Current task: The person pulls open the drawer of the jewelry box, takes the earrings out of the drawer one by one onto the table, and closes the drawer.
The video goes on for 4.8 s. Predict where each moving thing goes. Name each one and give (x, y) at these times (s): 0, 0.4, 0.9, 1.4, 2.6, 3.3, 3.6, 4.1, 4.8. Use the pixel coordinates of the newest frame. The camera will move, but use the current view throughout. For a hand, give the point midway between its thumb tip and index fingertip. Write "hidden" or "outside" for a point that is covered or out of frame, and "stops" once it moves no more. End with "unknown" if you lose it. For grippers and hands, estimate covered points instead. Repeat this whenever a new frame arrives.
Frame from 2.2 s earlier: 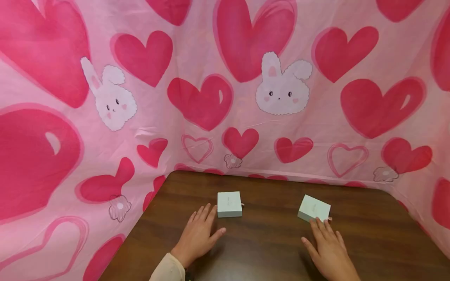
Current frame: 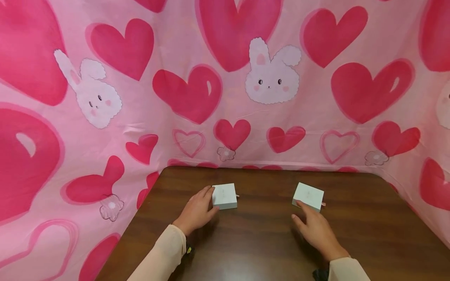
mint green jewelry box with sliding drawer: (225, 196) (225, 196) (225, 196) (225, 196) (234, 197) (246, 204) (248, 205) (249, 204) (259, 210)
left hand: (216, 200) (236, 191) (265, 191) (263, 187) (231, 199) (245, 207) (249, 209) (242, 206) (253, 212)
right hand: (296, 210) (302, 210) (313, 209) (320, 209) (323, 210) (320, 214) (319, 215) (318, 215) (309, 218)

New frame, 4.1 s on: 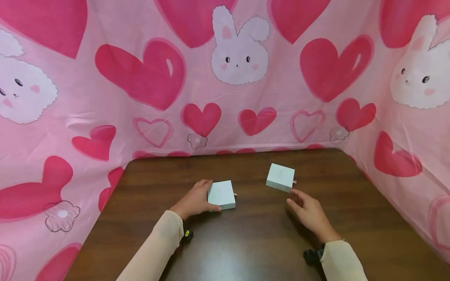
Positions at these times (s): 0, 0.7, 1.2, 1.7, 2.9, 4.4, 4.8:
mint green jewelry box with sliding drawer: (222, 195) (235, 200) (238, 202) (244, 205) (257, 207) (271, 215) (276, 216)
left hand: (217, 196) (228, 201) (231, 203) (238, 205) (251, 208) (264, 215) (270, 216)
right hand: (290, 196) (282, 200) (272, 200) (265, 201) (265, 204) (278, 212) (283, 213)

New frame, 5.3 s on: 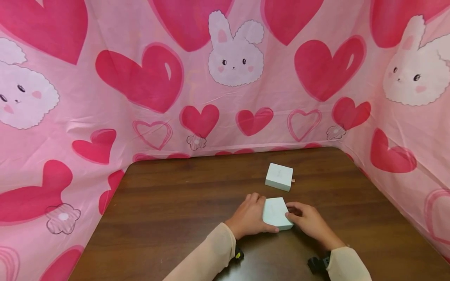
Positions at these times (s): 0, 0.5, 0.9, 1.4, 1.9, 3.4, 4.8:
mint green jewelry box with sliding drawer: (277, 213) (282, 215) (287, 216) stops
left hand: (273, 215) (279, 217) (283, 219) (286, 222) (286, 222) (276, 222) (277, 222)
right hand: (286, 212) (292, 214) (295, 214) (298, 214) (298, 214) (302, 217) (303, 218)

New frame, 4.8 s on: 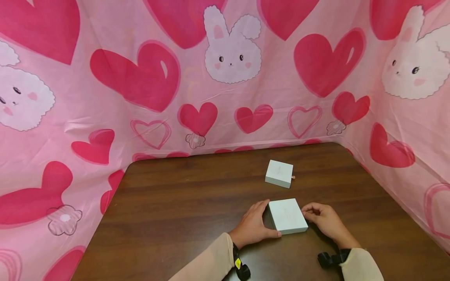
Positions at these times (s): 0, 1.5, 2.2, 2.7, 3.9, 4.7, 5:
right hand: (303, 215) (304, 215) (306, 214) (309, 214) (316, 212) (317, 210) (318, 208)

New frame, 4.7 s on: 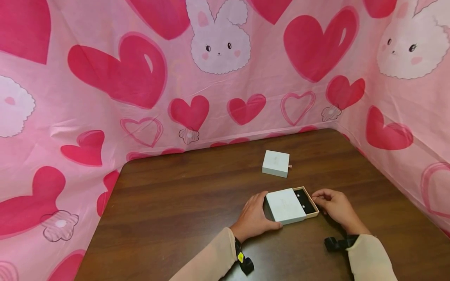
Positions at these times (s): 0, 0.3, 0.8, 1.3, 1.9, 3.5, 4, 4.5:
right hand: (315, 199) (315, 198) (315, 196) (315, 192) (308, 190) (300, 195) stops

